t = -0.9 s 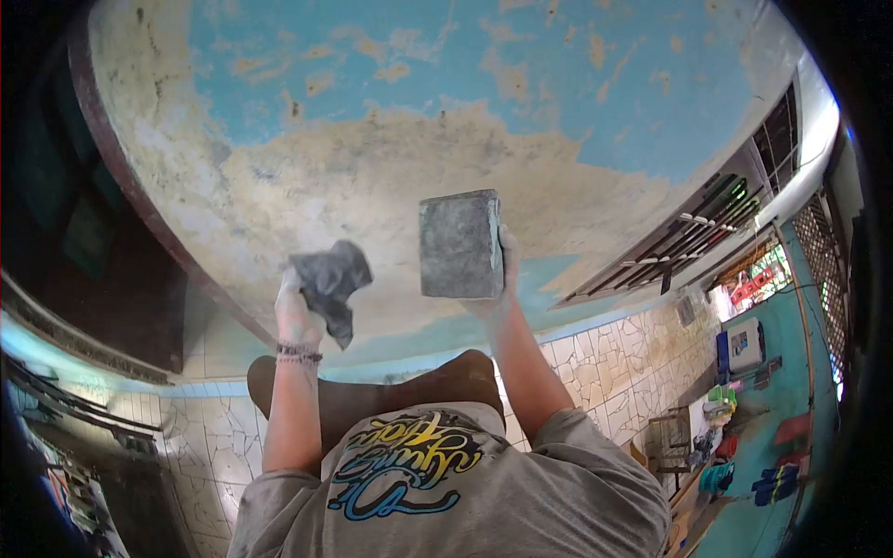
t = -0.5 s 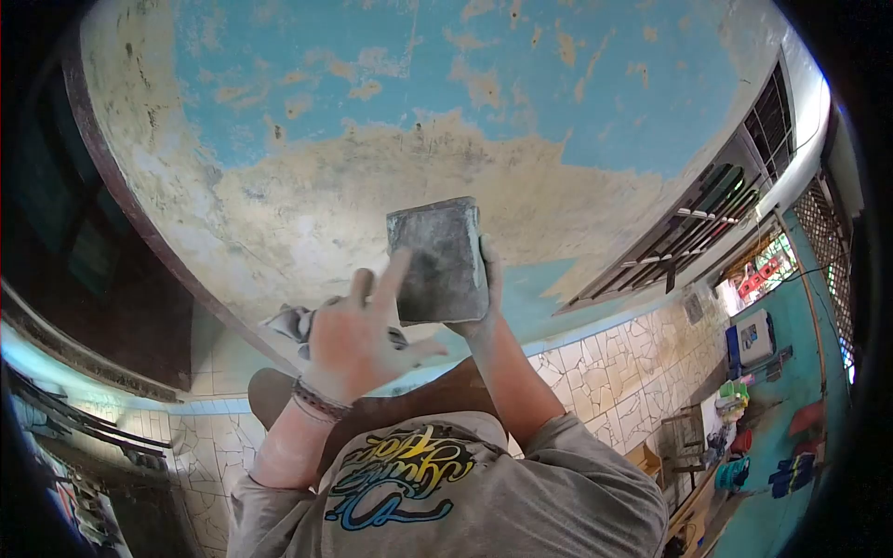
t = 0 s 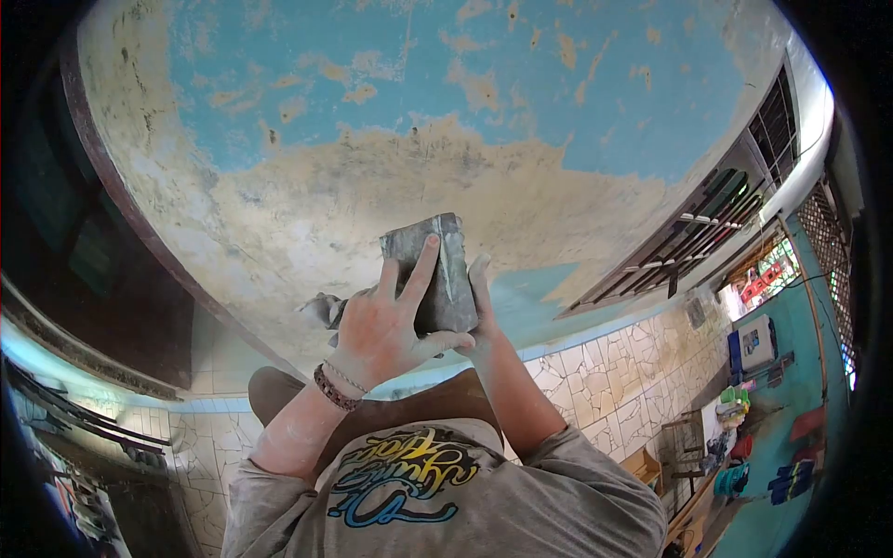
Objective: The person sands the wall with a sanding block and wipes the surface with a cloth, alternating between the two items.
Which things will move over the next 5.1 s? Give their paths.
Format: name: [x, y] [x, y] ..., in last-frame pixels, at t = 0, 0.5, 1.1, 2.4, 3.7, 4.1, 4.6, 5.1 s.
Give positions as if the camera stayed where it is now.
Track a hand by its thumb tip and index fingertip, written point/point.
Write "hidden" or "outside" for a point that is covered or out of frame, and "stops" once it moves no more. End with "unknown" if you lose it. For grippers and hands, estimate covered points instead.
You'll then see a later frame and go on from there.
gray rectangular sanding block: [431, 273] [432, 272] [412, 284] [497, 292] [549, 286] [521, 280] [563, 304] [581, 305]
dark gray dusty cloth: [326, 312] [352, 345] [402, 364] [260, 217] [446, 283] [381, 255] [410, 94] [596, 91]
left hand: [463, 349]/[432, 241] [442, 317]/[413, 257] [412, 321]/[376, 267] [209, 195]/[217, 187] [360, 239]/[369, 226] [308, 203]/[305, 172] [456, 123]/[460, 22] [625, 94]/[651, 67]
right hand: [482, 254]/[421, 251] [441, 264]/[439, 242] [403, 298]/[430, 242] [499, 285]/[499, 279] [592, 287]/[545, 251] [568, 283]/[504, 236] [595, 311]/[550, 273] [602, 317]/[569, 271]

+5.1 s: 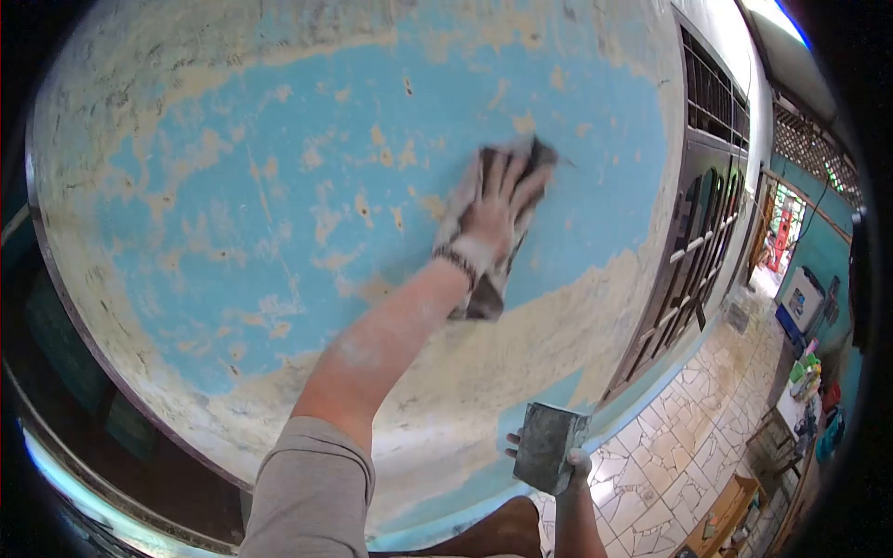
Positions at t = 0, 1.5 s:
gray rectangular sanding block: [550, 448] [436, 416]
dark gray dusty cloth: [495, 226] [202, 246]
left hand: [528, 208]/[539, 163] [216, 210]/[194, 169]
right hand: [570, 456]/[534, 415] [439, 431]/[431, 397]

